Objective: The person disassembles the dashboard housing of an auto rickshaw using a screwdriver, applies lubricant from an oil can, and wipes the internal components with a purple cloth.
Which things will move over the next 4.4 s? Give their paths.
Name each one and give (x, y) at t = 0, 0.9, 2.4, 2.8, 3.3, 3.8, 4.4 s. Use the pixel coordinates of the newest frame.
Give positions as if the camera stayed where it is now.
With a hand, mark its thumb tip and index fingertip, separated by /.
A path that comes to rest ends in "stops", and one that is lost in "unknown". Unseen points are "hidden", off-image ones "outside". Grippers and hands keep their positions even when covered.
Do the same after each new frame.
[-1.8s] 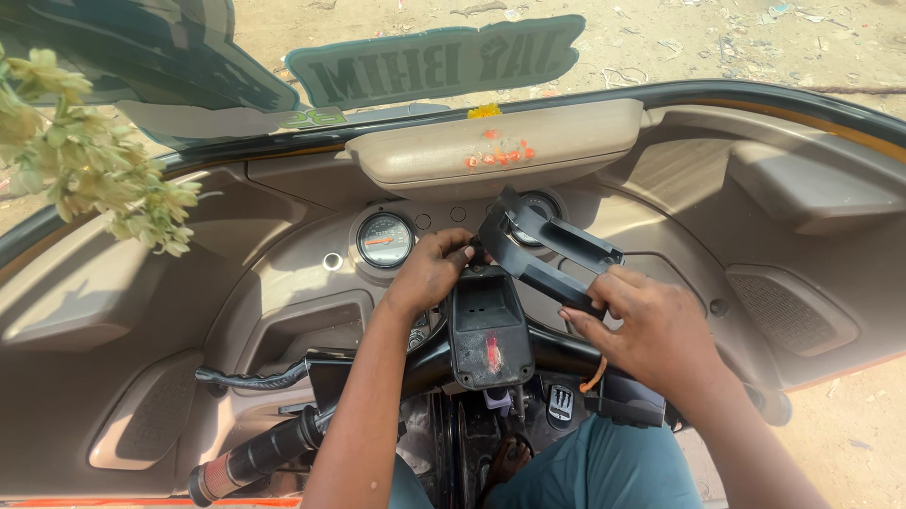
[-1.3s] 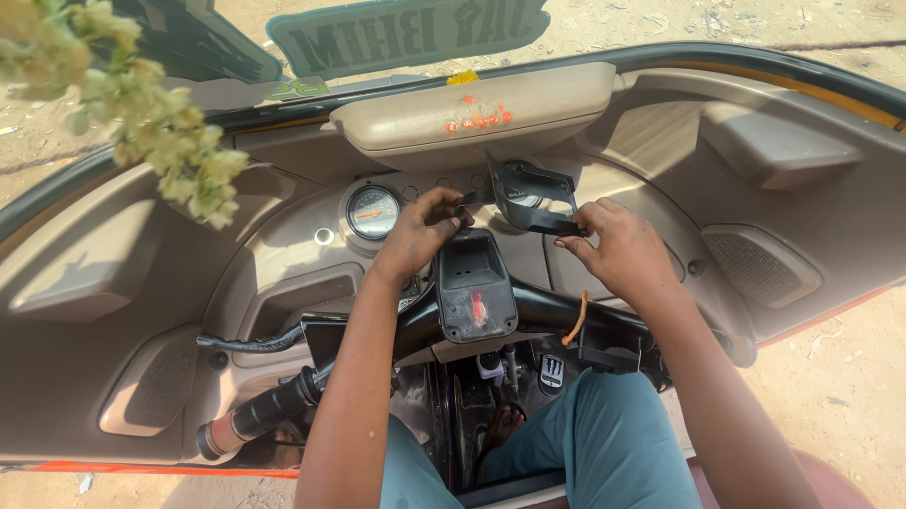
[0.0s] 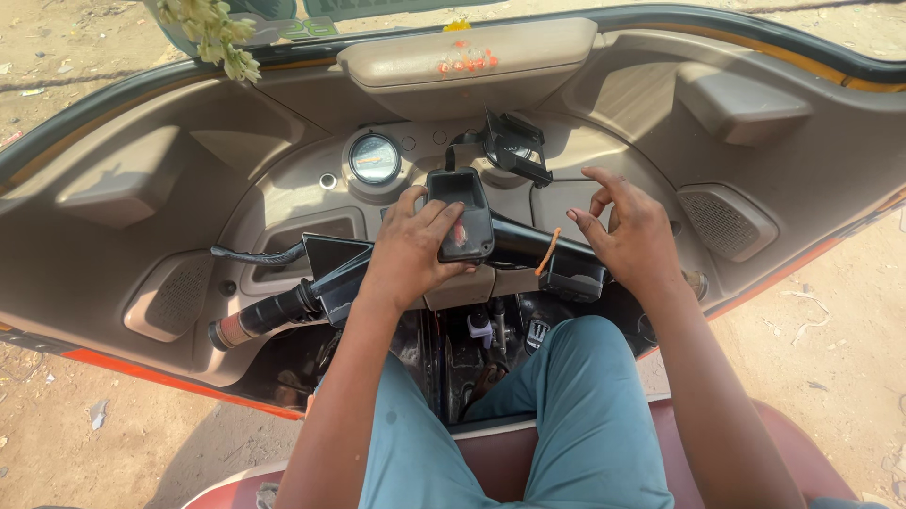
green-handled screwdriver: hidden hidden (454, 99) (454, 97) (458, 97) (462, 90) (470, 110)
black housing cover with red mark: (460, 213) (456, 213) (450, 196) stops
black handlebar: (462, 235) (458, 233) (450, 216) stops
left hand: (473, 273)/(461, 202) (469, 272)/(455, 209) (474, 271)/(462, 214) (471, 272)/(461, 214) (432, 166)/(434, 125) (463, 139)/(465, 135) (465, 147)/(468, 140)
right hand: (570, 217)/(584, 169) (609, 209)/(613, 198) (488, 32)/(480, 53) (484, 30)/(479, 49) (485, 30)/(482, 45) (454, 84)/(467, 54) (449, 98)/(464, 68)

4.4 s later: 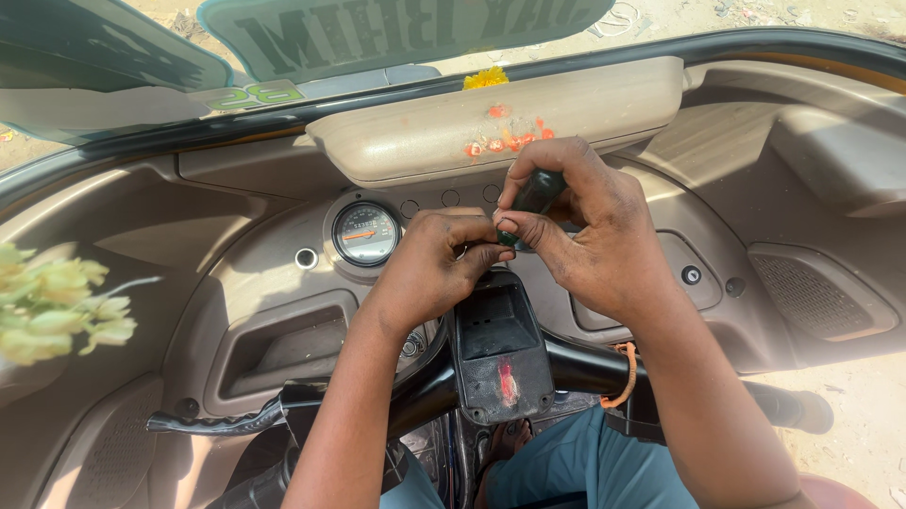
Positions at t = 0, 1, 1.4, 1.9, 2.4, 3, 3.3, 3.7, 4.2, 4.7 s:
green-handled screwdriver: (520, 219) (513, 223) (491, 247) (500, 234) (505, 231) (491, 226) (505, 229) (497, 225) (500, 228) (509, 226)
left hand: (506, 257)/(509, 243) (507, 223)/(524, 196) (485, 249)/(494, 229) (509, 240)/(485, 230) (509, 243)/(515, 187) (522, 241)/(497, 202) (534, 248)/(500, 217) (532, 244)/(521, 201) (523, 255)/(520, 200) (522, 250)/(520, 219)
right hand: (495, 222)/(519, 174) (496, 206)/(482, 175) (470, 264)/(442, 246) (475, 248)/(482, 183) (495, 214)/(469, 170) (488, 236)/(485, 192) (500, 256)/(492, 191) (510, 226)/(480, 188) (524, 222)/(486, 183) (519, 219)/(490, 182)

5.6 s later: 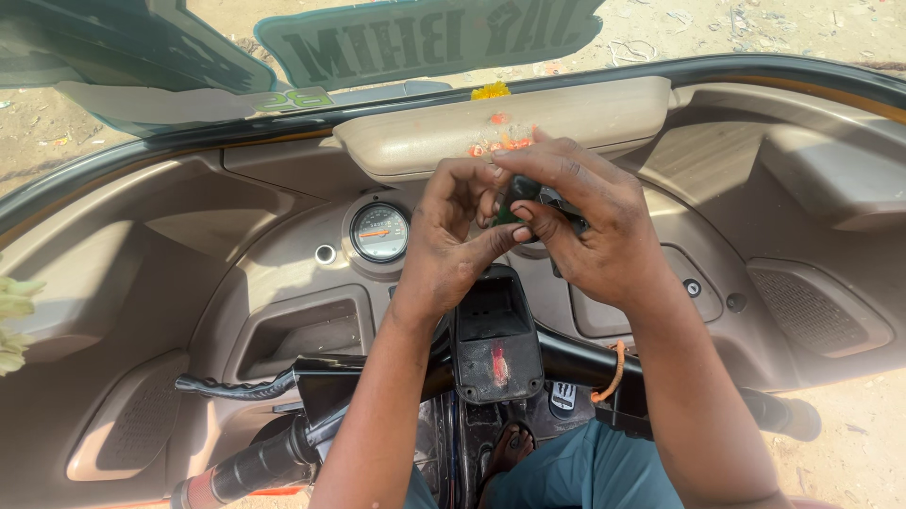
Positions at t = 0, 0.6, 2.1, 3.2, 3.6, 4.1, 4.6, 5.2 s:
green-handled screwdriver: (510, 206) (500, 204) (505, 223) (509, 211) (513, 201) (502, 207) (500, 212) (486, 251)
left hand: (530, 236)/(506, 183) (531, 221)/(498, 198) (544, 241)/(519, 198) (521, 235)/(503, 216) (514, 230)/(529, 192) (525, 231)/(509, 199) (523, 222)/(514, 202) (502, 216)/(496, 212)
right hand: (510, 206)/(500, 161) (492, 219)/(509, 168) (519, 209)/(496, 184) (484, 250)/(490, 161) (516, 207)/(509, 163) (493, 220)/(497, 172) (639, 217)/(629, 188) (725, 336)/(734, 321)

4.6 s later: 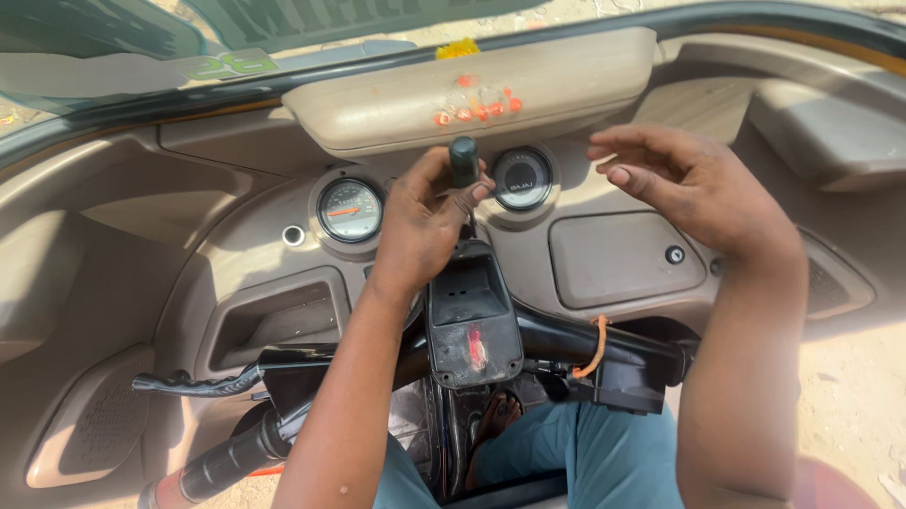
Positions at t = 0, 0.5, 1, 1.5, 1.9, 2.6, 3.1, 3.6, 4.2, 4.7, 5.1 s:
green-handled screwdriver: (466, 177) (446, 215) (429, 201) (406, 183) (383, 165) (231, 399) (321, 357) (320, 349) (324, 343) (355, 351) (406, 306)
black housing cover with red mark: (471, 315) (471, 315) (471, 315) (471, 315) (471, 315) (462, 313) (771, 278) (759, 505) outside outside outside
black handlebar: (471, 338) (471, 338) (471, 338) (471, 338) (471, 338) (462, 326) (465, 334) (463, 324) (460, 306) (477, 319) (445, 314)
left hand: (490, 187)/(480, 165) (466, 181)/(459, 177) unknown
right hand: (614, 175)/(603, 144) (701, 295)/(710, 279) (724, 286)/(734, 288) (724, 279)/(731, 284) (694, 283)/(701, 260) (463, 384)/(463, 297) (797, 375)/(788, 271) outside/(767, 500) outside/(700, 502) outside/(704, 448) (597, 407)/(597, 313)

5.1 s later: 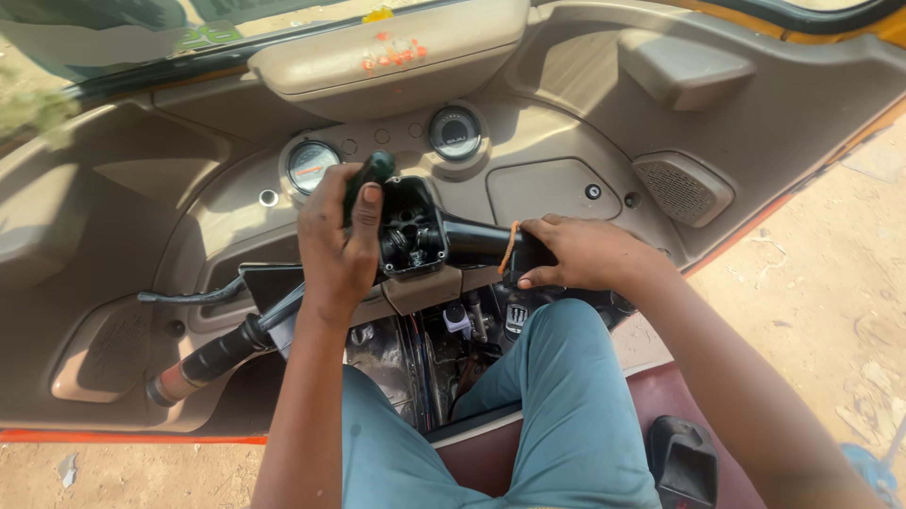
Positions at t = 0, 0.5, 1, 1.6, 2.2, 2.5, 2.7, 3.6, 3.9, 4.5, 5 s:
green-handled screwdriver: (365, 184) (386, 166) (333, 146) (357, 162) (404, 159) (455, 191) (605, 262) (722, 419) (729, 425) stops
blue oil can with long spout: (869, 469) (869, 469) (869, 469) (869, 469) (869, 469) (869, 469) (869, 469) (869, 469) (869, 469) (827, 453) (802, 358)
black handlebar: (412, 240) (419, 223) (413, 226) (413, 227) (430, 220) stops
left hand: (377, 185)/(373, 183) (386, 162)/(400, 167) (343, 140)/(341, 123) (375, 151)/(357, 144) (417, 153)/(401, 132) (440, 197)/(412, 148) (420, 205)/(402, 158) (411, 196)/(385, 167) (411, 199)/(385, 171) (409, 198)/(385, 170) (412, 214)/(394, 184)
right hand: (523, 287)/(524, 225) (518, 234)/(521, 212) (534, 225)/(535, 208) (592, 217)/(595, 219) (459, 211)/(457, 150) (452, 221)/(445, 190) (614, 280)/(604, 272) (722, 426)/(740, 426) (792, 424)/(831, 421) (802, 448)/(859, 409) (761, 390)/(763, 333)

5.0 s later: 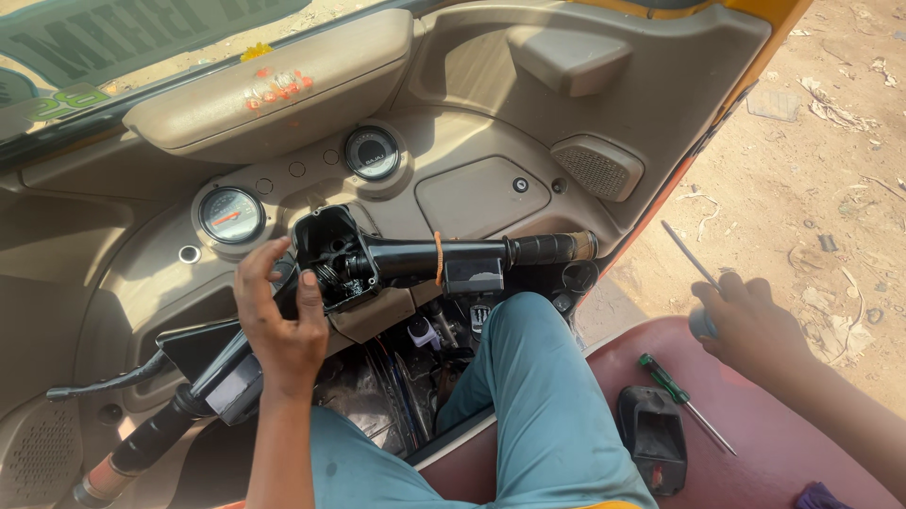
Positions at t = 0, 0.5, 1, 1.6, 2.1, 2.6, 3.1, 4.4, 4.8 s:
blue oil can with long spout: (715, 322) (503, 292) (450, 241) (421, 232) (465, 248) (475, 292) (640, 257) (778, 373) (778, 373)
left hand: (317, 269)/(291, 242) (525, 315)/(507, 262) (487, 282)/(438, 209) (459, 279)/(411, 202) (373, 275)/(346, 201) (305, 341)/(288, 301) (293, 368)/(245, 313) (324, 359)/(260, 316) (314, 356)/(254, 321)
right hand: (705, 346)/(693, 292) (499, 329)/(454, 275) (485, 237)/(508, 209) (491, 214)/(483, 253) (526, 195)/(537, 238) (562, 239)/(555, 275) (760, 262)/(719, 274) (890, 422)/(863, 411) (842, 467)/(889, 480)

